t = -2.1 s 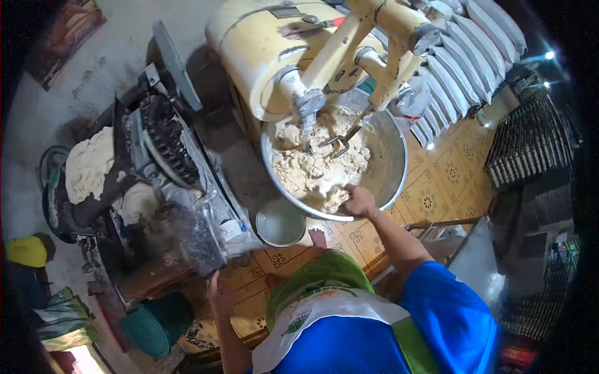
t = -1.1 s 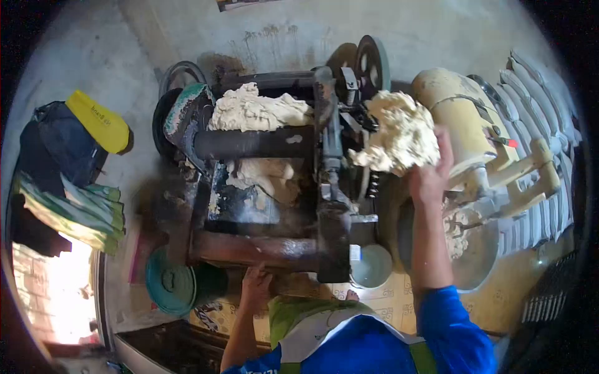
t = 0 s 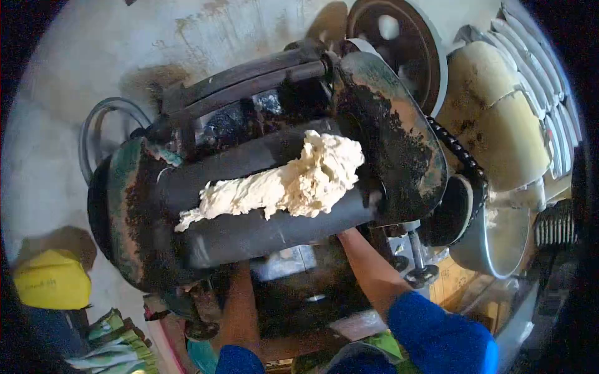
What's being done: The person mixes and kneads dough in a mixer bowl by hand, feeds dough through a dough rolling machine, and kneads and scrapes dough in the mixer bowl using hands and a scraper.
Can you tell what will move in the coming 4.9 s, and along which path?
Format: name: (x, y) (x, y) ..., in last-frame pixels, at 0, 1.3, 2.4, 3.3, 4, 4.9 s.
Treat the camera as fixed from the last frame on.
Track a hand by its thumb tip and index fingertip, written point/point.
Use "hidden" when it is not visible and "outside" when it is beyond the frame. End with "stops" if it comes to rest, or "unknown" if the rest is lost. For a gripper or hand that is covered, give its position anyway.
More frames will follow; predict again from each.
large sheet of dough: (245, 195) (272, 219) (278, 224) (301, 244) stops
left hand: (257, 238)/(247, 228) (220, 268)/(187, 250) (227, 278)/(236, 256) (222, 343)/(185, 339) (205, 337)/(220, 322) unknown
right hand: (344, 209)/(345, 200) (336, 189)/(365, 159) (303, 146)/(317, 118) (426, 284)/(435, 267) (410, 298)/(445, 278) unknown

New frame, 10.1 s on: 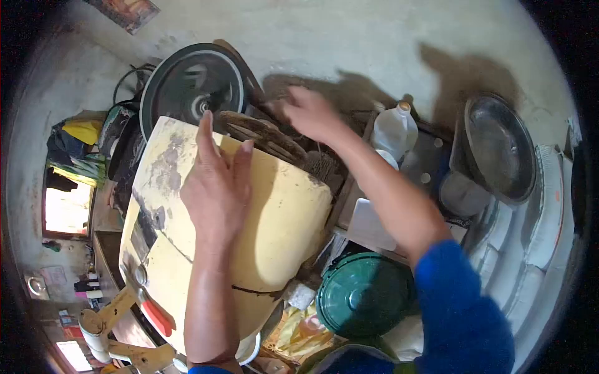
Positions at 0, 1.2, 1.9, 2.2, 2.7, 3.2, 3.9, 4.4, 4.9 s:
worn metal dough scraper: (142, 238) (136, 241) (193, 368) outside outside outside outside (142, 343) (121, 316)
left hand: (243, 147)/(206, 117) (154, 203)/(137, 197) (211, 320)/(200, 303) outside outside outside outside (136, 352)/(135, 349) (116, 324)/(115, 322)
right hand: (281, 110)/(284, 111) (400, 316)/(399, 315) (359, 365)/(360, 357) outside outside outside outside (136, 350)/(135, 348) (112, 322)/(111, 320)

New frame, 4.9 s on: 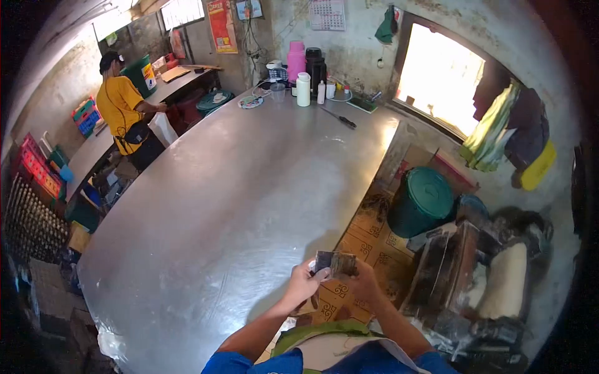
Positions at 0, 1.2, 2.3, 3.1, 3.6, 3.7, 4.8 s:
worn metal dough scraper: (335, 265) (274, 130) (262, 112) stops
left hand: (327, 271)/(329, 264) (295, 259)/(288, 258) (316, 266)/(310, 273) (315, 288)/(311, 287) (318, 276)/(311, 276) (321, 270)/(315, 270) (340, 264)/(332, 269)
right hand: (339, 272)/(340, 262) (285, 121)/(285, 122) (281, 104)/(280, 99) (315, 159)/(311, 159) (301, 151)/(297, 152) (301, 150)/(297, 151) (289, 141)/(287, 140)

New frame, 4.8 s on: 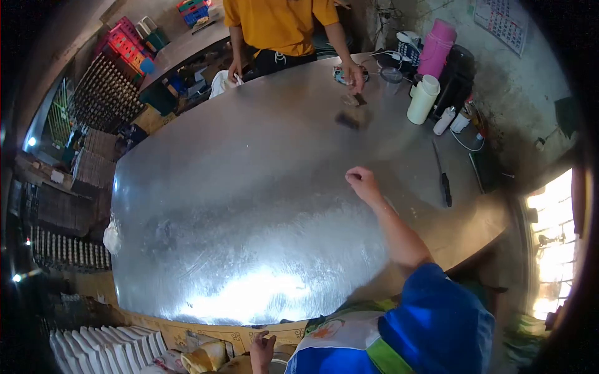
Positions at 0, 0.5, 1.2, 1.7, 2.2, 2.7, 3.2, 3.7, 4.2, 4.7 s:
dark dough scraper: (348, 120) (347, 173) (221, 354) outside outside outside stops
left hand: (274, 338)/(268, 334) (281, 344)/(275, 339) (232, 357)/(231, 351) outside outside outside stops
right hand: (346, 176)/(348, 171) (344, 173)/(341, 155) (227, 348)/(225, 344) outside outside (161, 310)/(149, 301) (160, 309)/(149, 300) unknown

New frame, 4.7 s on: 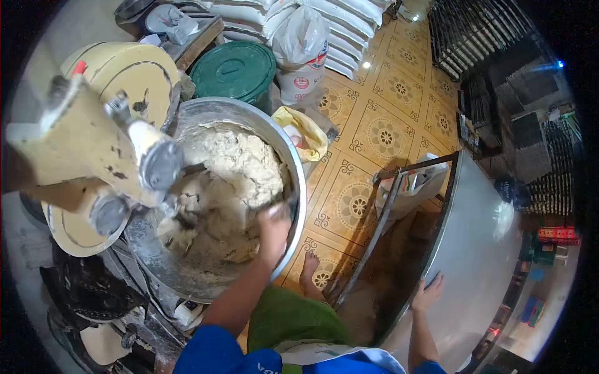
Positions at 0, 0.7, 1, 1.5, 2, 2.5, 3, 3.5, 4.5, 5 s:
dark dough scraper: (285, 208) (275, 170) (290, 214) (284, 211) (281, 221) (282, 220) (281, 225) (279, 229) (281, 221) (284, 218)
left hand: (286, 207)/(288, 198) (278, 180)/(277, 175) (286, 209)/(286, 198) (284, 205)/(286, 200) (283, 214)/(286, 208) (283, 211)/(284, 202) (283, 218)/(287, 212) (279, 224)/(283, 217) stops

